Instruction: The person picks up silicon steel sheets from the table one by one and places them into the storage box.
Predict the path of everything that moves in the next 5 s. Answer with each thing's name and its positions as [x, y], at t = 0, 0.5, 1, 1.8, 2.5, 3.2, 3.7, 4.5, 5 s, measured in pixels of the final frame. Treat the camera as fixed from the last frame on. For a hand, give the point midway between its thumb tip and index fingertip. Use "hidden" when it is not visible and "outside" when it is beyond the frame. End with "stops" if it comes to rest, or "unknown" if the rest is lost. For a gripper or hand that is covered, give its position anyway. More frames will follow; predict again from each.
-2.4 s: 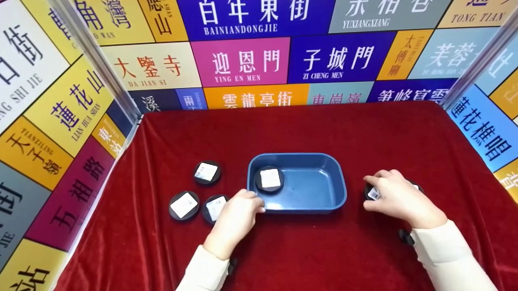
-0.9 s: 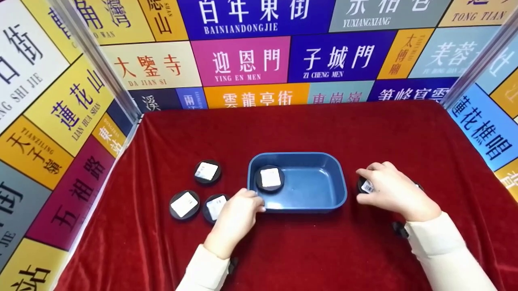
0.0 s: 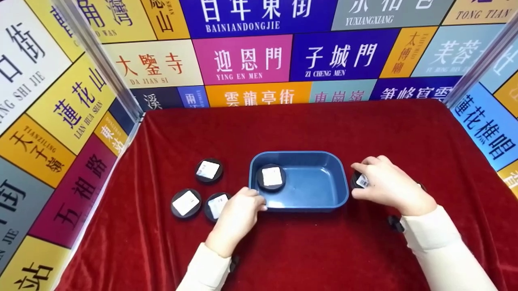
black round disc with white label: [363, 181] [359, 178] [352, 176] [339, 174] [328, 173] [318, 172] [312, 172] [304, 173] [300, 173]
right hand: [358, 174] [354, 173] [347, 171] [336, 169] [324, 169] [314, 170] [309, 170] [301, 172] [298, 172]

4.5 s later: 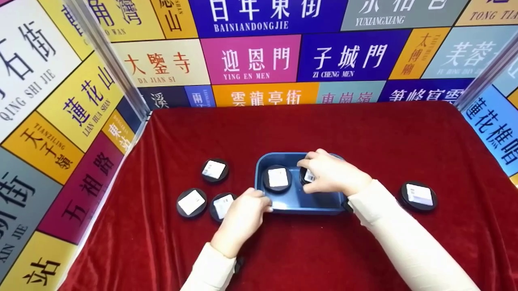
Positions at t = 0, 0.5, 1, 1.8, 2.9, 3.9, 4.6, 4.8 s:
black round disc with white label: [311, 175] [307, 175] [302, 175] [290, 175] [283, 174] [276, 175] stops
right hand: [307, 174] [304, 174] [300, 175] [288, 173] [283, 174] [275, 175] [268, 176] [269, 176]

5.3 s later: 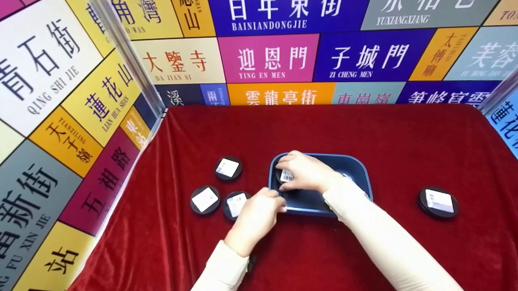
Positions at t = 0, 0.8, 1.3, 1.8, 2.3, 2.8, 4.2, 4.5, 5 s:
right hand: [283, 174] [291, 169] [300, 166] [307, 167] [312, 169] [317, 171] [340, 176] [344, 176] [352, 178]

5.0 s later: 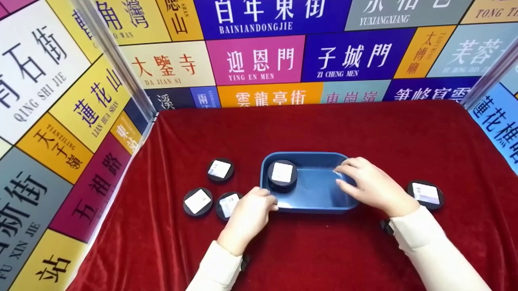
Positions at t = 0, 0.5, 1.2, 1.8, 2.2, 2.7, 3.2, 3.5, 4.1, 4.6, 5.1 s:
right hand: [341, 174] [346, 174] [355, 174] [360, 177] [361, 177] [364, 178] [368, 179] [369, 181] [376, 186] [382, 188] [390, 187]

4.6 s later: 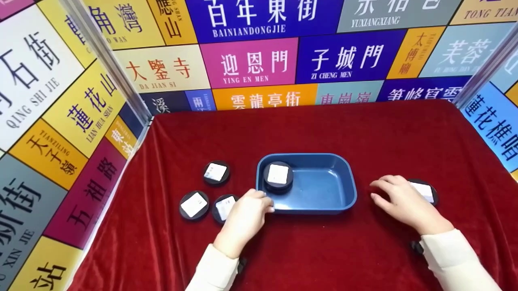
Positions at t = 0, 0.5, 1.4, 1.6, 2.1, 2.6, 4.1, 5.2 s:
black round disc with white label: [422, 192] [422, 192] [422, 192] [422, 192] [422, 192] [413, 192] [412, 192] [406, 191]
right hand: [376, 187] [385, 187] [399, 188] [400, 188] [404, 185] [404, 184] [404, 185] [398, 185]

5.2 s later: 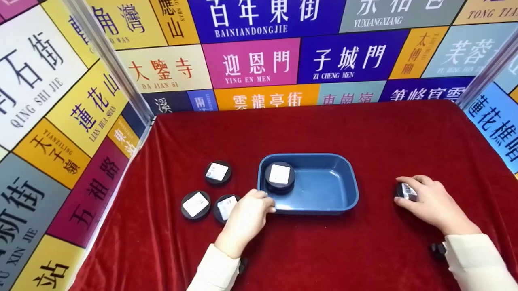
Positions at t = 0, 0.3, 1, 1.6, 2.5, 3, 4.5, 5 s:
black round disc with white label: [408, 192] [407, 191] [403, 190] [401, 190] [395, 187] [391, 185] [378, 177] [370, 174]
right hand: [400, 186] [399, 185] [395, 185] [393, 185] [388, 181] [385, 179] [374, 171] [365, 170]

